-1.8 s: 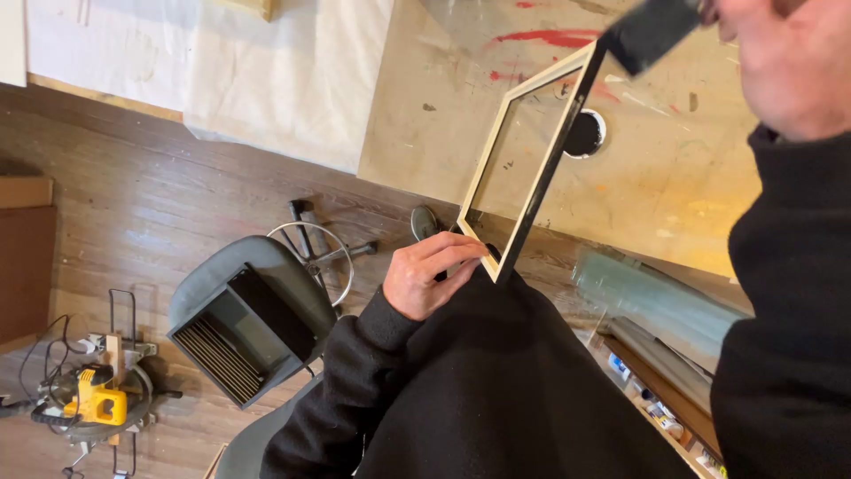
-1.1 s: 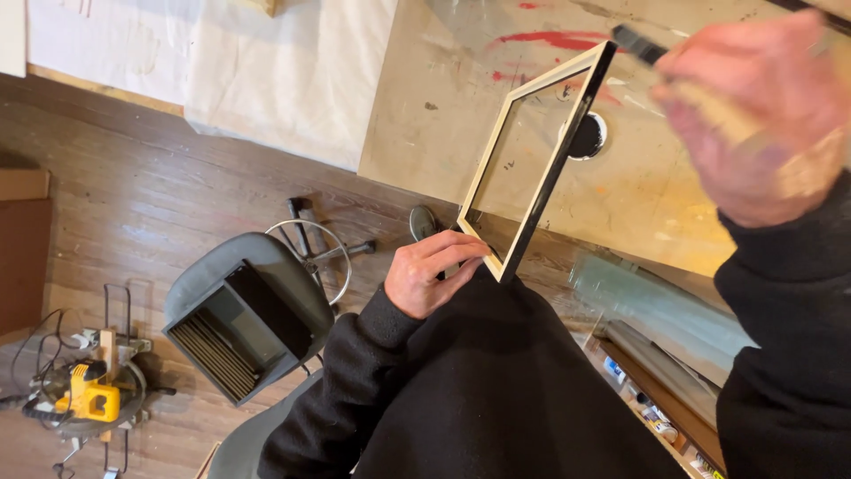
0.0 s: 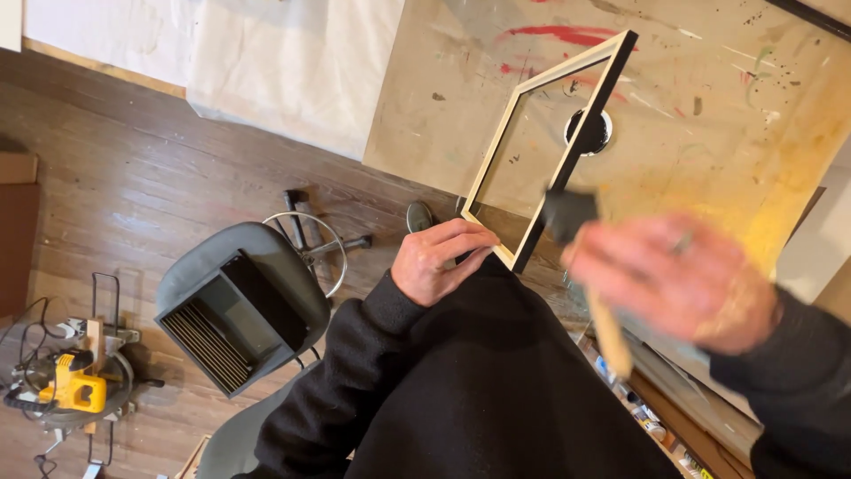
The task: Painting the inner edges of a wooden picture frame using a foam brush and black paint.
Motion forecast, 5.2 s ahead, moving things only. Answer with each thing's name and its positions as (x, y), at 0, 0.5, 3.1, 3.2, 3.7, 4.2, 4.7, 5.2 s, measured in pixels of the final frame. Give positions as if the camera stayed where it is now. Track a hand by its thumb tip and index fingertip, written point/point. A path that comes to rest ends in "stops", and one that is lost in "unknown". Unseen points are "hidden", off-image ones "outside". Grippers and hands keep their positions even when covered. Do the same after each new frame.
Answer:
wooden picture frame: (547, 149) (548, 144) (588, 110) (580, 119) (538, 135) (534, 120) (521, 130) (526, 136)
foam brush with wooden handle: (589, 266) (589, 303) outside (850, 121) (642, 89) (628, 78) (650, 98) (645, 125)
left hand: (487, 251)/(494, 238) (489, 248)/(493, 236) (580, 133)/(600, 105) (584, 103)/(599, 77) (555, 89)/(557, 77) (476, 232)/(480, 212) (490, 257)/(494, 245) (492, 259)/(497, 246)
right hand: (596, 262)/(574, 248) (599, 295)/(573, 273) outside (809, 149)/(843, 136) (545, 165)/(638, 102) (537, 159)/(620, 94) (589, 153)/(644, 108) (640, 126)/(646, 125)

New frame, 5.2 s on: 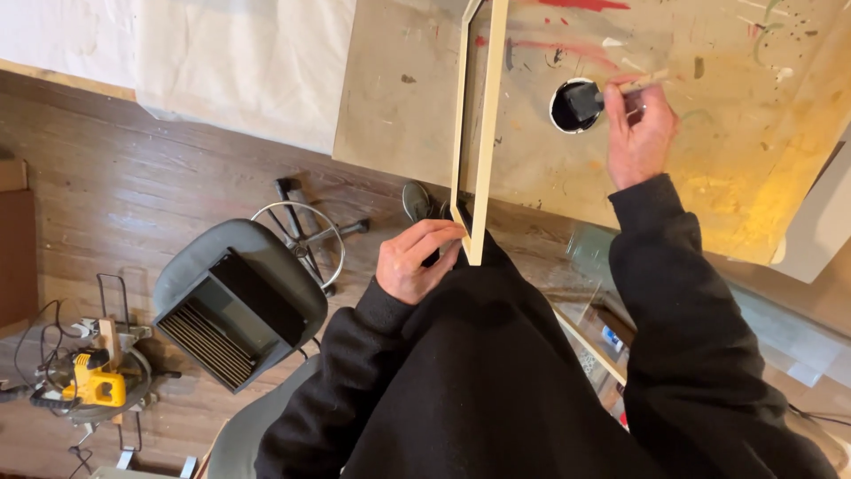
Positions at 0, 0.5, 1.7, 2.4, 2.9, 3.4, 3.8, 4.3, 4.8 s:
foam brush with wooden handle: (614, 92) (645, 94) (544, 212) (528, 221) (529, 202) (532, 150) (546, 48) outside outside
right hand: (609, 94)/(616, 92) (665, 82)/(656, 92) (528, 217)/(532, 203) (515, 226)/(516, 210) (516, 210)/(519, 194) (522, 160)/(526, 144) (538, 44)/(550, 32) outside (647, 10)/(635, 16)

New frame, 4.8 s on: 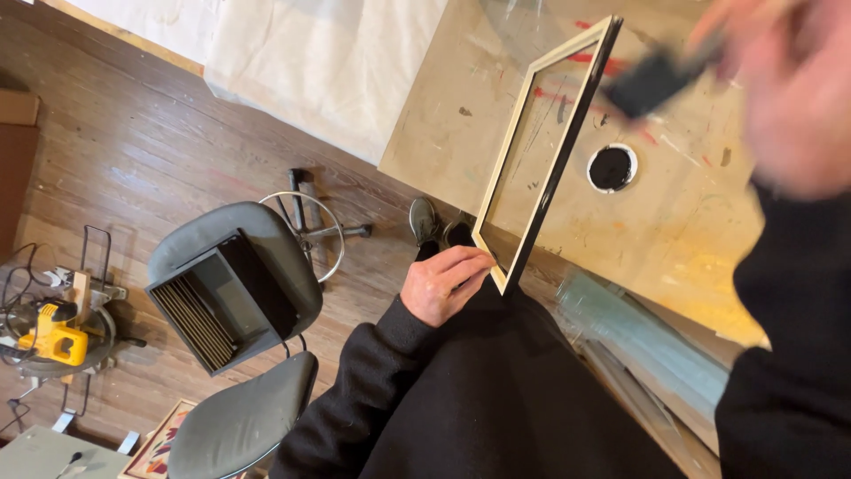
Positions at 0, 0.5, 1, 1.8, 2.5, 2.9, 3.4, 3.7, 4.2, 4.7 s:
wooden picture frame: (544, 152) (542, 150) (541, 150) (538, 151) (542, 149) (540, 154) (535, 153) (529, 158) (526, 163) (523, 166)
foam brush with wooden handle: (698, 56) (663, 144) (662, 66) outside (716, 9) (631, 160) (586, 239) (596, 225) (549, 369) (536, 405)
right hand: (726, 120)/(712, 120) (635, 160)/(633, 160) (669, 54)/(669, 56) outside/(732, 12) (710, 37)/(713, 28) (625, 145)/(633, 132) (579, 257)/(581, 237) (580, 255)/(585, 236) (538, 375)/(534, 358) (534, 414)/(525, 395)

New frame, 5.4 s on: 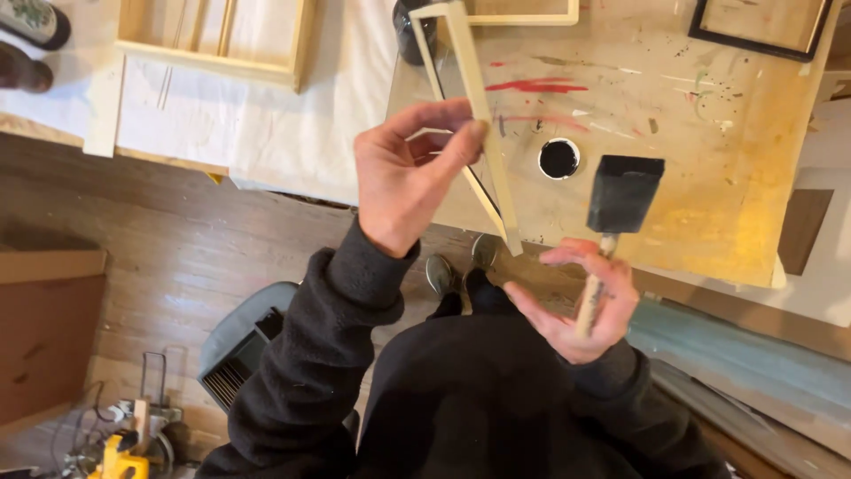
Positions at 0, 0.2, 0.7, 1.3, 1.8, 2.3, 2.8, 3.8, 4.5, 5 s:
wooden picture frame: (464, 126) (460, 115) (467, 94) (488, 91) (464, 143) (476, 165) (478, 162) (492, 160) stops
foam brush with wooden handle: (608, 246) (604, 217) (647, 127) (628, 133) (638, 172) (575, 165) (618, 164) (583, 193) (581, 181) (605, 170)
left hand: (475, 137)/(474, 113) (453, 113)/(450, 92) (441, 116)/(441, 92) (519, 215)/(512, 188) (479, 260)/(475, 241) (473, 286)/(474, 269) (467, 275)/(467, 260) (477, 276)/(478, 258) stops
right hand: (514, 283)/(596, 255) (499, 255)/(585, 233) (531, 179)/(628, 150) (518, 180)/(607, 152) (632, 177)/(632, 181) (574, 159)/(577, 158) (641, 145)/(625, 153) (575, 208)/(556, 212) (568, 205)/(551, 212) (593, 177)/(577, 184)

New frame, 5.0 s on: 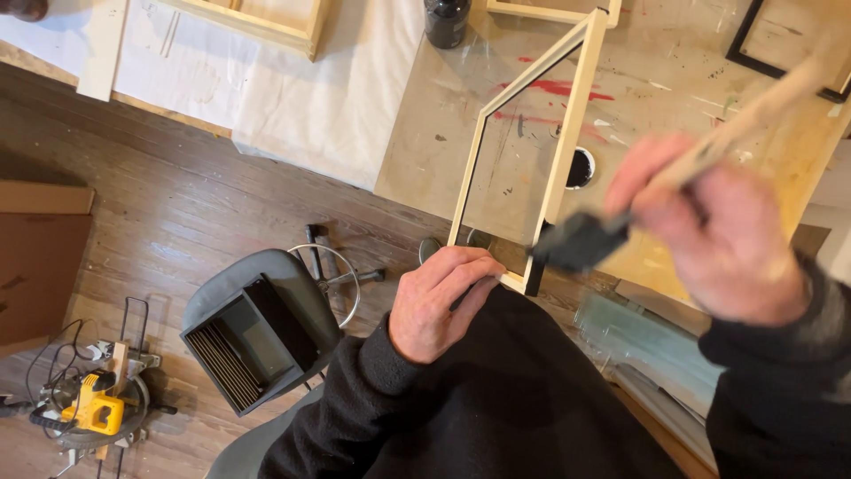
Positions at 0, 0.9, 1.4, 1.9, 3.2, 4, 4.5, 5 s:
wooden picture frame: (525, 157) (519, 191) (519, 198) (516, 202) (523, 202) (518, 180) (516, 166) (508, 174)
foam brush with wooden handle: (658, 190) (694, 43) outside (745, 3) (698, 238) (609, 383) (690, 312) (694, 231)
left hand: (494, 283)/(496, 266) (480, 315)/(483, 301) (478, 321)/(482, 308) (478, 325)/(484, 311) (482, 327)/(488, 313) (486, 310)/(487, 297) (485, 300)/(488, 287) (476, 306)/(479, 294)
right hand: (645, 197)/(622, 199) (726, 28)/(695, 50) outside/(759, 0) outside/(765, 14) (651, 229)/(652, 195) (581, 401)/(581, 361) (696, 354)/(663, 337) (701, 221)/(684, 228)

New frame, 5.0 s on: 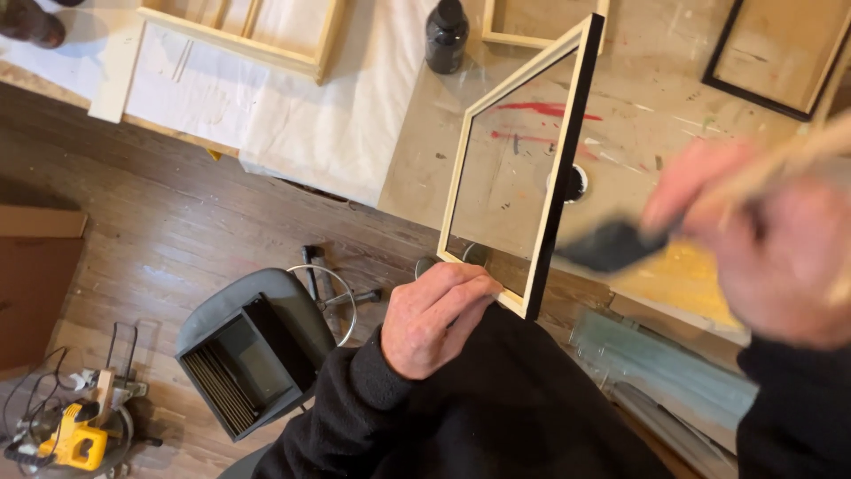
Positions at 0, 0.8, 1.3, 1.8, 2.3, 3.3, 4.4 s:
wooden picture frame: (519, 170) (528, 189) (541, 142) (526, 149) (524, 140) (526, 170) (532, 182)
foam brush with wooden handle: (691, 213) (708, 183) (716, 168) (628, 175) (625, 166) (608, 183) (681, 189)
left hand: (489, 295)/(493, 282) (492, 320)/(500, 302) (543, 168)/(543, 142) (543, 121)/(539, 101) (547, 191)/(536, 143) (529, 211)/(524, 166) (528, 191)/(537, 163)

